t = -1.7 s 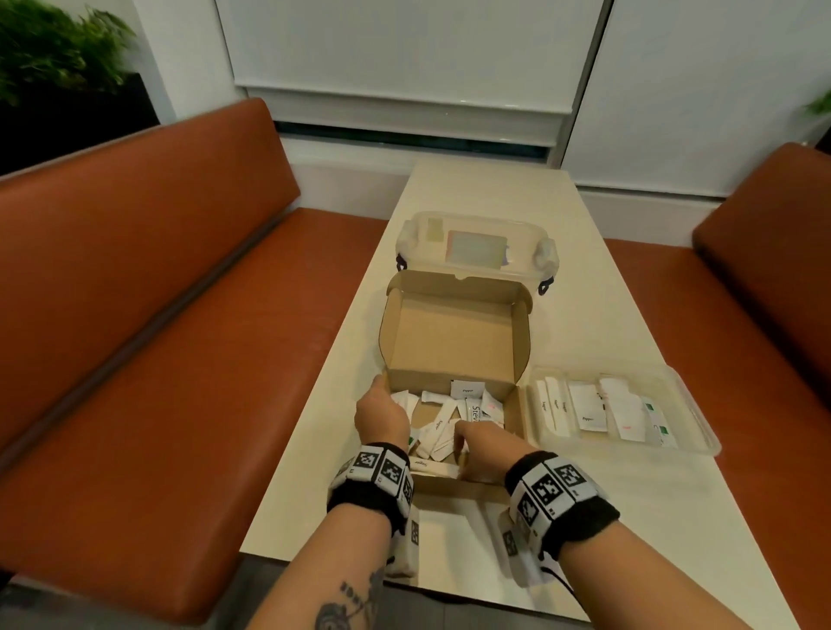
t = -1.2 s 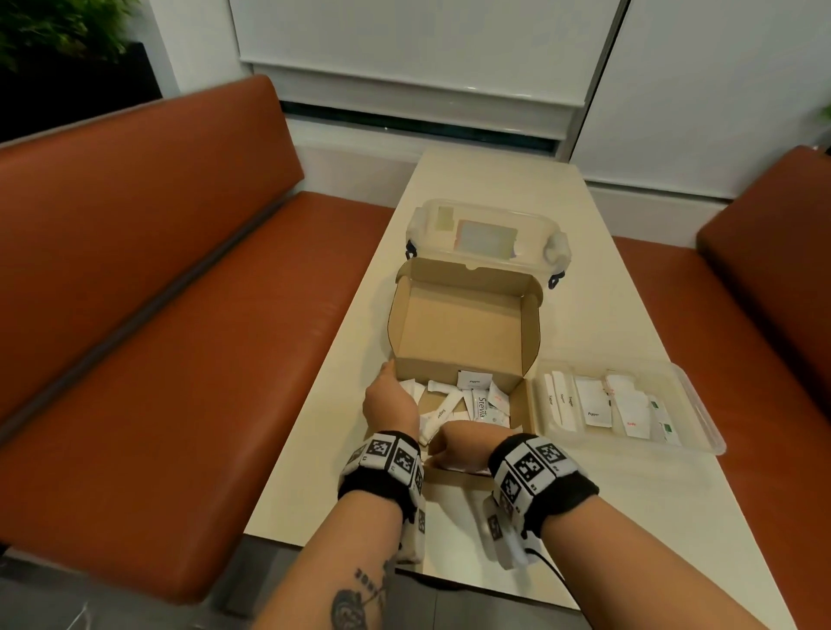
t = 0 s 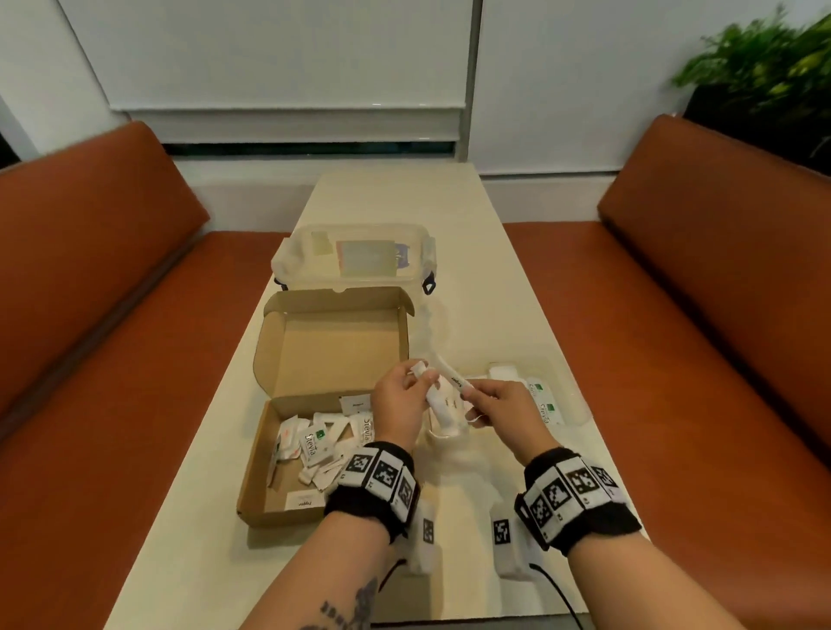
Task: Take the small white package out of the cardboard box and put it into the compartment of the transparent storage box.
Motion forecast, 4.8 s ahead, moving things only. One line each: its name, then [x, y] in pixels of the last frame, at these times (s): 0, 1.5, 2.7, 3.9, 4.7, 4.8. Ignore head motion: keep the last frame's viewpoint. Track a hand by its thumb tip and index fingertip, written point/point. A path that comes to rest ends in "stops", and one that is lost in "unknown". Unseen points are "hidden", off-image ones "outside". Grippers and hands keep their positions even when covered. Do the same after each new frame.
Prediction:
bunch of white stick packets: [440, 399] [433, 387] [431, 371] [449, 396] [436, 399] [436, 399]
left hand: [432, 372]/[428, 362] [417, 401]/[425, 372] [409, 353]/[418, 347] [415, 402]/[421, 373] stops
right hand: [464, 389]/[455, 387] [448, 391]/[445, 381] [443, 384]/[447, 382] [456, 380]/[459, 371] [443, 410]/[428, 397] [443, 408]/[427, 394]

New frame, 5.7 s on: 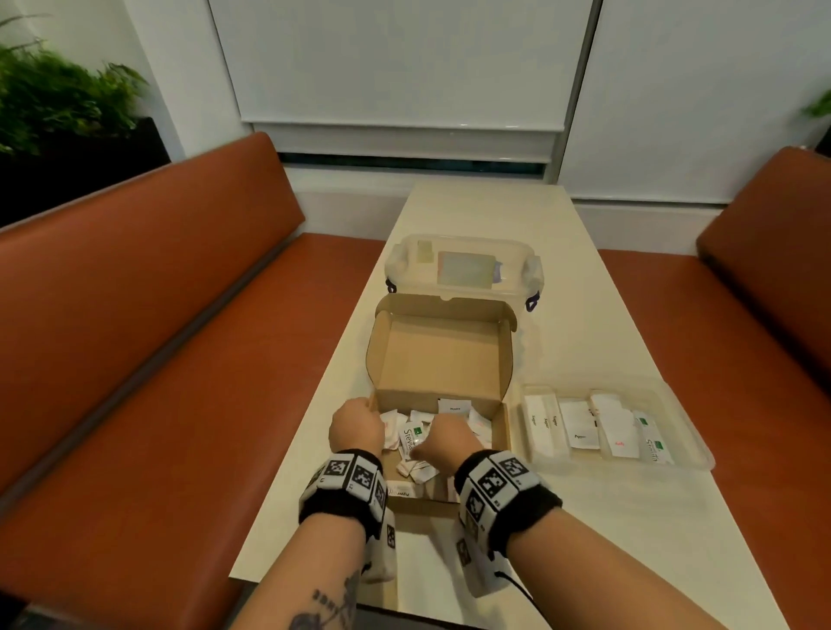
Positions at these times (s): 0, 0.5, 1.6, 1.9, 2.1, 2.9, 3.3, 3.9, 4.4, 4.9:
bunch of small white sachets: hidden hidden [477, 408] [566, 405] [601, 412] [581, 408] [560, 399] [512, 390] [511, 389] [530, 395]
white and green Stevia sachet: hidden hidden hidden hidden hidden [629, 382] [620, 400] [578, 399] [559, 398] [563, 400]
left hand: [371, 410]/[375, 416] [367, 413]/[372, 421] [433, 367]/[414, 351] [571, 373]/[547, 377] [595, 397]/[598, 392] [599, 421]/[585, 405] [574, 405]/[558, 388] [524, 388]/[510, 385] [522, 385]/[511, 384] [531, 390]/[522, 360]
right hand: [414, 449]/[431, 452] [384, 423]/[405, 428] [473, 395]/[482, 393] [559, 397]/[572, 401] [593, 417]/[597, 408] [594, 396]/[597, 385] [582, 409]/[593, 402] [565, 416]/[565, 407] [548, 421]/[559, 413] [544, 419]/[552, 385]

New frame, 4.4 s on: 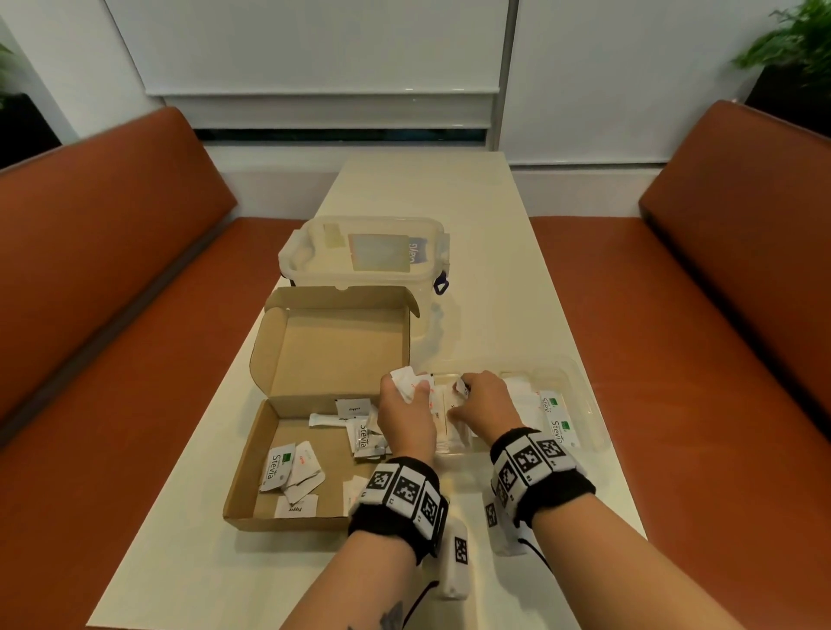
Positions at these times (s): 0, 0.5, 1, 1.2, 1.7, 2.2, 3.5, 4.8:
bunch of small white sachets: [409, 383] [428, 388] [476, 390] [478, 388] [489, 396] [489, 398] [485, 397] [485, 385]
white and green Stevia sachet: [462, 387] [468, 388] [496, 388] [500, 390] [560, 399] [552, 407] [555, 417] hidden
left hand: [420, 378]/[410, 377] [429, 383]/[418, 351] [493, 380]/[492, 372] [490, 386]/[493, 371] [491, 383]/[495, 367] [489, 384]/[492, 369] [487, 388]/[494, 367] [495, 377]/[490, 359]
right hand: [452, 412]/[460, 404] [447, 410]/[459, 373] [478, 402]/[492, 353] [494, 401]/[490, 358] [576, 388]/[571, 391] [569, 390]/[567, 396] [549, 428]/[549, 412] [526, 375]/[524, 363]

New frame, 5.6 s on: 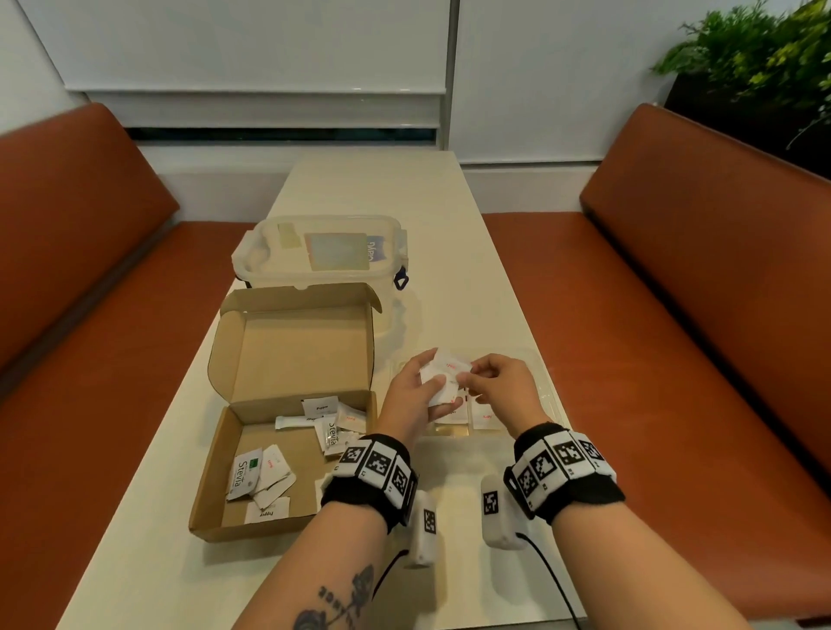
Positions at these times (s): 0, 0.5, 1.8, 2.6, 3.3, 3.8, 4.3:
bunch of small white sachets: [441, 381] [448, 391] [432, 387] [434, 384] [449, 383] [459, 384] [457, 393]
white sachet with red print: [452, 372] [462, 374] [479, 402] [477, 408] hidden hidden hidden
white sachet with red print: hidden hidden hidden hidden [455, 377] [474, 361] [476, 387]
left hand: [444, 379]/[443, 352] [455, 367]/[461, 366] [425, 379]/[430, 363] [431, 381]/[431, 350] [438, 368]/[451, 360] [457, 374]/[465, 369] [466, 379]/[470, 381]
right hand: [459, 378]/[467, 375] [472, 362]/[459, 358] [489, 409]/[491, 407] [470, 392]/[478, 394] [462, 385]/[463, 383] [481, 370]/[485, 374] [479, 381]/[476, 379]

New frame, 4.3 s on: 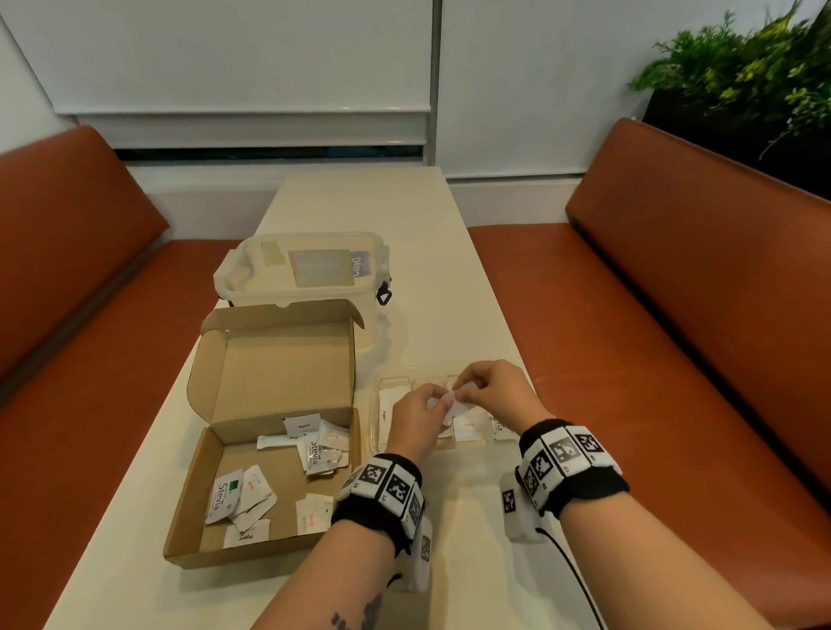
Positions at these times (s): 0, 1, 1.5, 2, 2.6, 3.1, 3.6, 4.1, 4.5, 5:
bunch of small white sachets: [439, 408] [425, 408] [425, 407] [423, 405] [422, 398] [432, 410] [436, 411] [430, 408] [429, 409] [429, 400]
white sachet with red print: [457, 401] [463, 416] [462, 418] [461, 417] hidden hidden hidden hidden hidden hidden
white sachet with red print: hidden hidden hidden hidden [435, 393] [448, 389] [457, 389] [466, 423] stops
left hand: [448, 394]/[452, 395] [417, 397]/[431, 385] [415, 398]/[429, 385] [416, 399]/[431, 378] [413, 396]/[417, 373] [447, 400]/[450, 409] [445, 391]/[447, 396] [416, 399]/[432, 386] [417, 399]/[431, 383] [421, 399]/[430, 371]
right hand: [460, 395]/[456, 394] [469, 423]/[463, 404] [467, 424]/[461, 404] [463, 418]/[459, 391] [443, 399]/[449, 398] [454, 385]/[456, 376] [467, 387]/[472, 384] [470, 415]/[473, 417] [465, 425]/[468, 419] [465, 424]/[474, 417]

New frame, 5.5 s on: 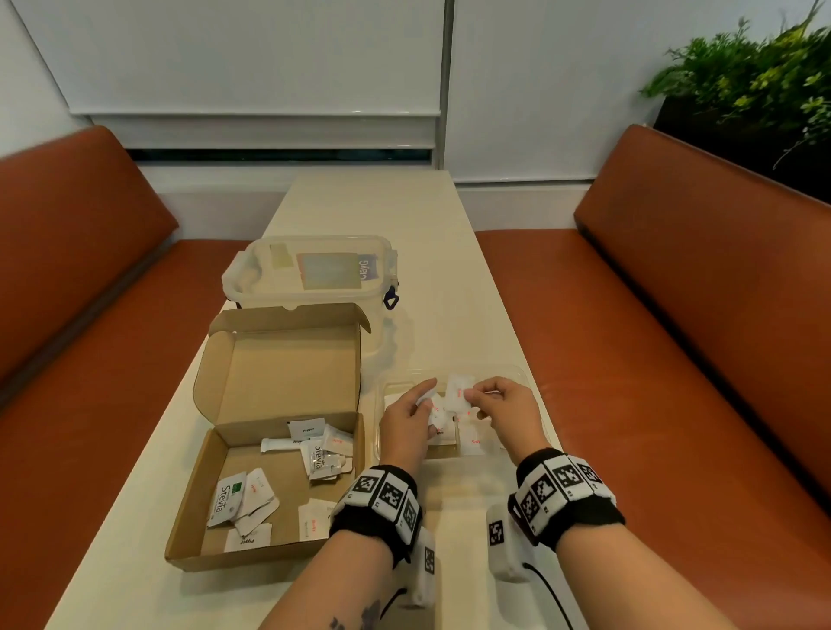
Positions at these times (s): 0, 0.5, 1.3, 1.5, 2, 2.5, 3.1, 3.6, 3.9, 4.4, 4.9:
bunch of small white sachets: [435, 413] [444, 421] [435, 417] [435, 419] [435, 418] [436, 417] [432, 412] [417, 399] stops
white sachet with red print: [458, 392] [459, 407] [471, 431] [471, 435] [469, 434] [469, 434] hidden hidden hidden hidden hidden
white sachet with red print: hidden hidden hidden hidden hidden hidden [441, 417] [473, 421] [471, 438] stops
left hand: [426, 399]/[437, 379] [454, 408]/[455, 402] [426, 406]/[430, 390] [425, 406]/[430, 389] [425, 408]/[431, 390] [426, 407]/[431, 389] [424, 409]/[429, 384] [413, 400]/[412, 373] [413, 401]/[404, 371] [415, 401]/[406, 373] [418, 403]/[408, 379]
right hand: [465, 391]/[470, 395] [454, 391]/[453, 371] [475, 438]/[481, 435] [478, 440]/[480, 439] [480, 433]/[477, 392] [477, 433]/[483, 405] [449, 402]/[456, 404] [479, 410]/[479, 416] [475, 432]/[472, 437] [479, 446]/[483, 442] [479, 438]/[484, 436]

